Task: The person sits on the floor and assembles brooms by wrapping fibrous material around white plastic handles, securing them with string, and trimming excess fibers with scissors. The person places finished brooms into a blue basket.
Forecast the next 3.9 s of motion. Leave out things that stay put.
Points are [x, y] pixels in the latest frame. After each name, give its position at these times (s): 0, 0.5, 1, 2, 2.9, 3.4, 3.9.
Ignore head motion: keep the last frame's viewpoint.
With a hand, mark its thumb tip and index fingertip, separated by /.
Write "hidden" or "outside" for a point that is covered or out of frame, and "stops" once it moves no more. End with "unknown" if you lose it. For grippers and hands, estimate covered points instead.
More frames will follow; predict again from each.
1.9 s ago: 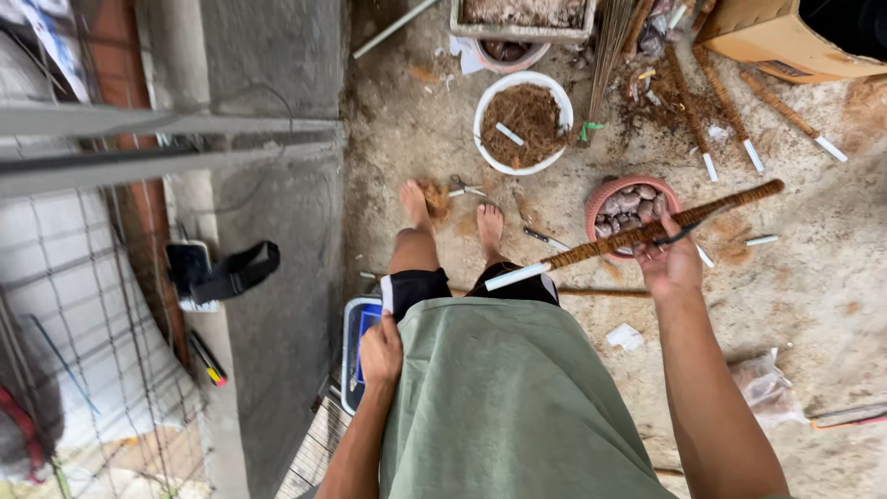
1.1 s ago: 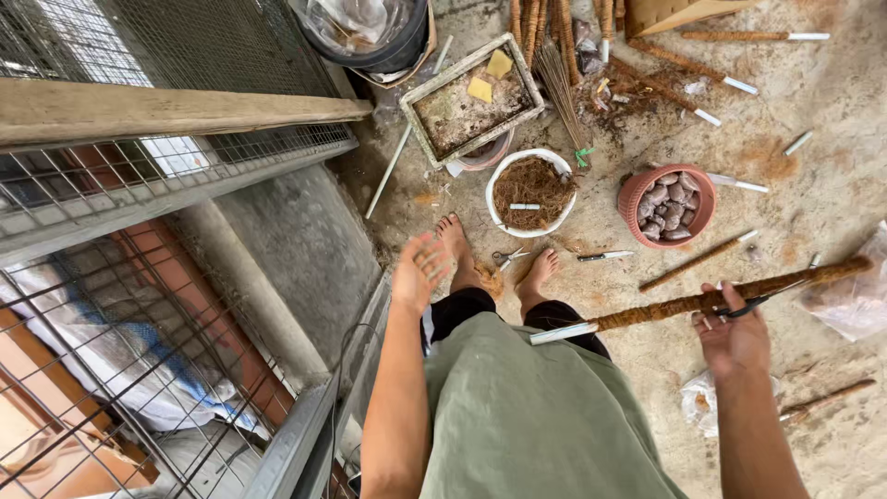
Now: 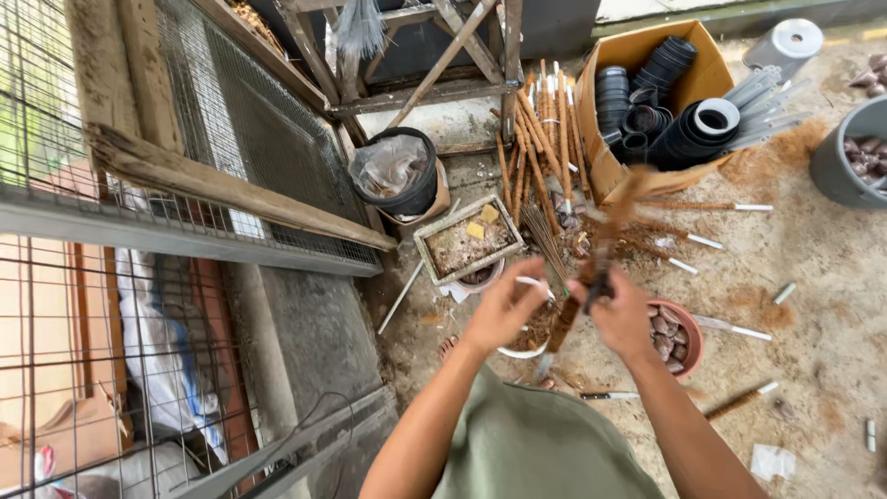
dark fiber-wrapped pole with white end: [589, 277] [554, 302] [514, 235] [598, 278] [772, 337] outside outside
black-handled scissors: [596, 287] [581, 342] outside outside outside outside outside
left hand: [540, 289]/[538, 264] [546, 273]/[546, 257] [448, 184]/[452, 177] [603, 277]/[589, 271] [780, 338]/[758, 331] outside outside
right hand: [569, 284]/[581, 274] [563, 352]/[578, 318] outside outside outside outside outside

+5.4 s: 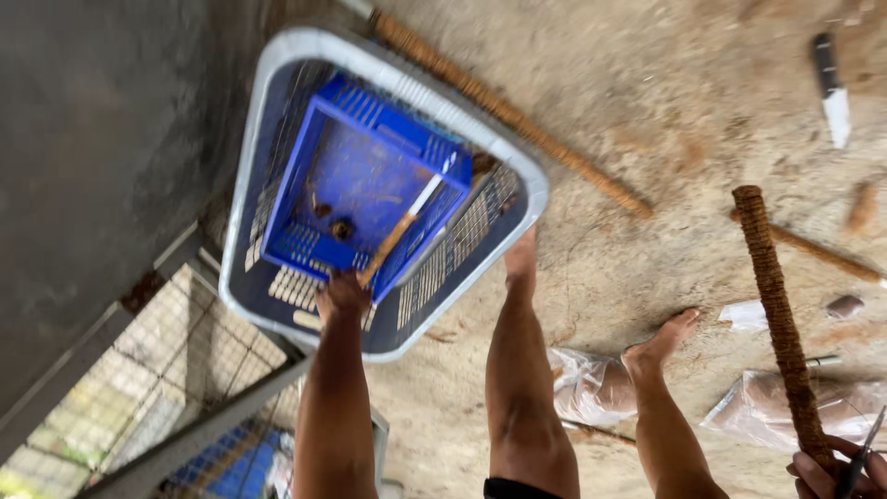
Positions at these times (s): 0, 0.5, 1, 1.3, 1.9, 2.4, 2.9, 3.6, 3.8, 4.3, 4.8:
dark fiber-wrapped pole with white end: [783, 333] [821, 405] [777, 383] outside outside outside outside outside outside outside outside
black-handled scissors: [859, 460] [815, 475] [730, 410] [816, 334] [676, 461] [739, 484] [740, 355] [731, 275] [734, 268] [755, 241] [765, 244]
light fiber-wrapped pole with white end: [398, 233] [371, 230] [253, 210] [378, 233] [644, 291] [708, 331] [884, 238] outside stops
left hand: [371, 291]/[355, 274] [399, 253]/[385, 251] [546, 216]/[511, 209] [576, 232]/[539, 214] [679, 379]/[668, 343] [673, 396]/[654, 368] [776, 235]/[772, 211] [884, 247]/outside [849, 284]/[874, 269] [881, 271]/outside [878, 265]/outside
right hand: [793, 449]/[812, 445] [809, 474]/[811, 468] [783, 431]/[789, 413] outside [737, 494]/[725, 492] outside [837, 388]/[822, 400] [812, 302]/[797, 317] [812, 297]/[798, 313] [831, 284]/[826, 294] [840, 285]/[827, 294]

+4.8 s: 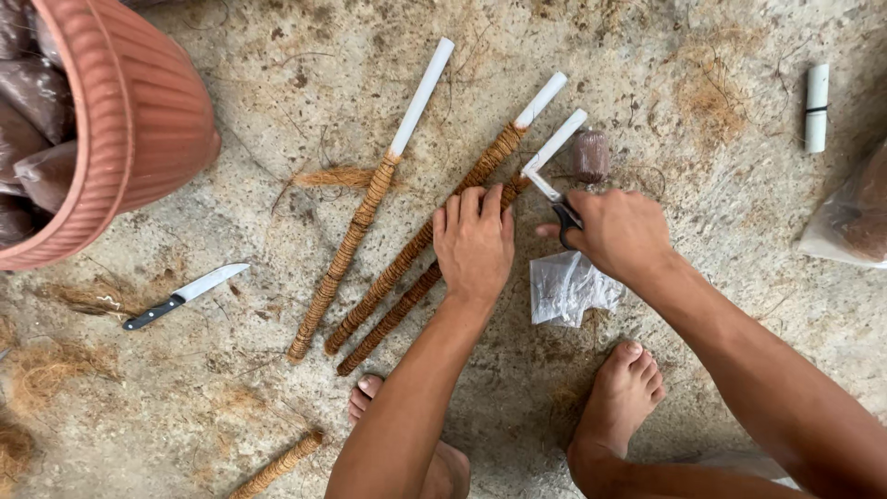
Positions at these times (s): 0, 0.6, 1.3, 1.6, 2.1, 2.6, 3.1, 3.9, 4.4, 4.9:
dark fiber-wrapped pole with white end: [441, 266] [451, 264] [465, 254] [463, 252] [485, 237] [469, 178] [557, 182] [520, 225] [468, 214] [468, 214]
black-handled scissors: [560, 207] [555, 205] [560, 190] [549, 190] [528, 166] [556, 148] [724, 280] [711, 267] stops
white string: hidden hidden hidden hidden hidden outside outside outside outside [878, 234]
left hand: [507, 214]/[491, 188] [516, 213]/[505, 187] [505, 209]/[501, 173] [509, 207]/[498, 167] [513, 200]/[498, 170] [479, 180]/[466, 156] [566, 182]/[563, 160] [547, 197]/[522, 183] [675, 177]/[658, 143] unknown
right hand: [544, 241]/[583, 226] [545, 263]/[591, 226] [544, 249]/[597, 235] [538, 254]/[587, 216] [543, 222]/[590, 211] [638, 262]/[680, 213] [821, 393]/outside outside unknown

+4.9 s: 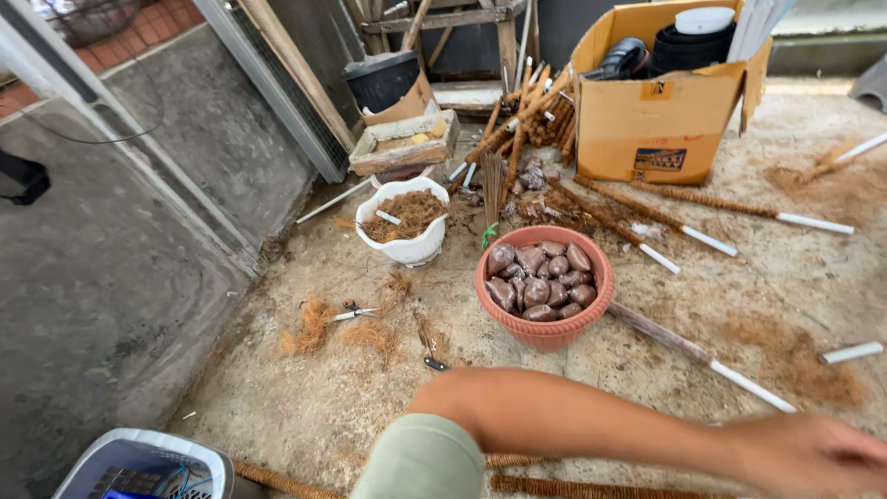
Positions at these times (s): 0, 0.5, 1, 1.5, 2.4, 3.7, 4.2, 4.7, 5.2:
clump of brown coconut fiber: [804, 371] [804, 371] [804, 371] [804, 371] outside [686, 377] [556, 369] [548, 336] [586, 363]
right hand: [808, 309]/[809, 316] outside outside outside outside [728, 378]/[713, 397] [680, 339]/[685, 373] unknown

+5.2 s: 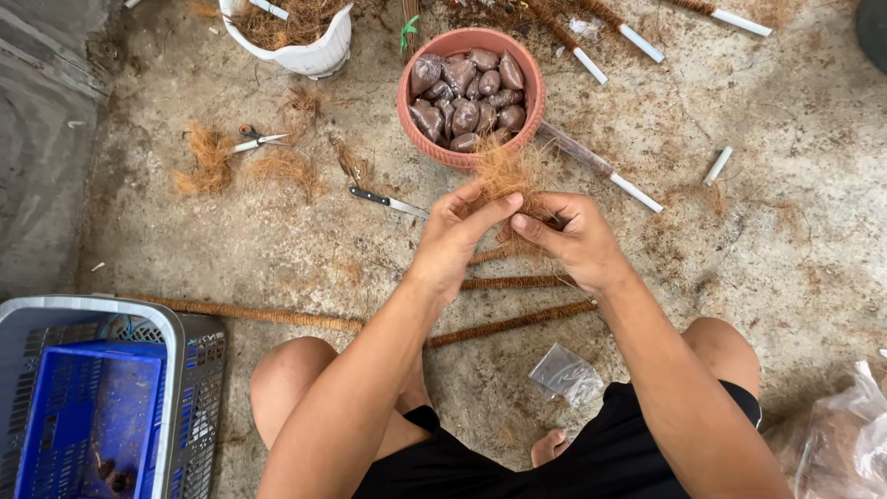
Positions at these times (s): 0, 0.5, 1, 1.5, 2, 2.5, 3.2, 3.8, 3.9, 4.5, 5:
dark fiber-wrapped pole with white end: [527, 319] [527, 319] [527, 319] [527, 319] [527, 319] [527, 319] [527, 319] [527, 319] [545, 360] [516, 305] [655, 224]
clump of brown coconut fiber: [507, 180] [529, 232] [516, 218] [502, 230] [499, 216] [567, 191] [547, 198] [501, 212] [518, 208] [519, 172] [503, 220]
left hand: [515, 204]/[520, 182] [492, 218]/[531, 169] [515, 229]/[502, 165] [499, 211]/[510, 220] [495, 214]/[485, 192] [556, 238]/[545, 160] [528, 205]/[537, 191] [472, 215]/[480, 207] [474, 218]/[484, 213] [447, 201]/[455, 196] [482, 238]/[493, 239]
right hand: [514, 228]/[504, 219] [533, 216]/[527, 225] [522, 223]/[512, 222] [518, 237]/[515, 239] [510, 226]/[504, 222] [555, 206]/[540, 194] [592, 225]/[573, 221] [655, 306]/[666, 301] [593, 352]/[590, 341] [547, 324]/[543, 318] [674, 211]/[659, 219]

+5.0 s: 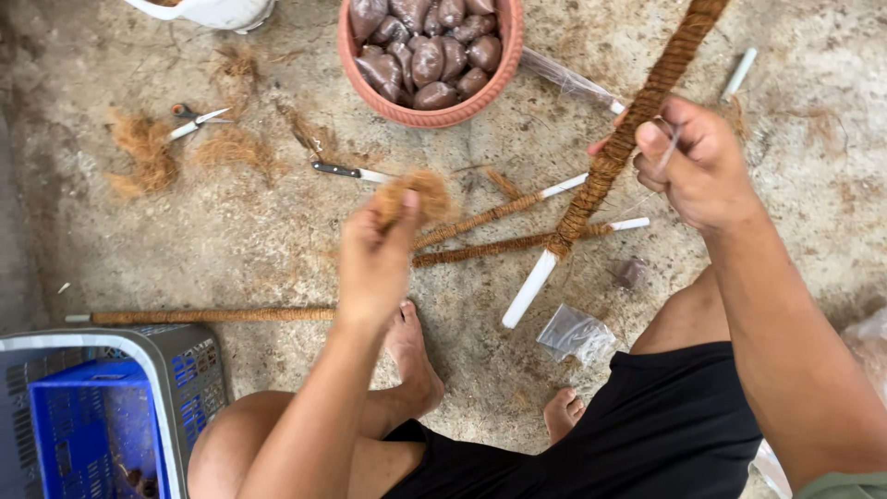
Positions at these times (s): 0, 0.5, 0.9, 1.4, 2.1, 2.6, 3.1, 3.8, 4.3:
dark fiber-wrapped pole with white end: [624, 139] [587, 134] [603, 118] [635, 86] [664, 89] [671, 104] [490, 40] [528, 74] [529, 90]
white string: [669, 147] [651, 119] [652, 103] [653, 98] [660, 135] [673, 144] [586, 124] [543, 214] [571, 201]
clump of brown coconut fiber: [413, 198] [511, 245] [522, 233] [522, 234] [519, 224] [518, 213] [462, 173] [498, 187] [501, 183]
left hand: [414, 198]/[429, 194] [515, 251]/[527, 258] [515, 251]/[526, 263] [495, 231]/[495, 256] [554, 235]/[515, 254] [534, 219]/[520, 227] [497, 153]/[484, 211] [529, 178]/[512, 218] [539, 176]/[520, 224]
right hand: [640, 128]/[624, 137] [619, 86]/[583, 94] [623, 89]/[593, 87] [630, 86]/[598, 76] [624, 115]/[594, 94] [643, 105]/[626, 89] [596, 101]/[595, 124] [548, 234]/[557, 230] [612, 193]/[611, 207]

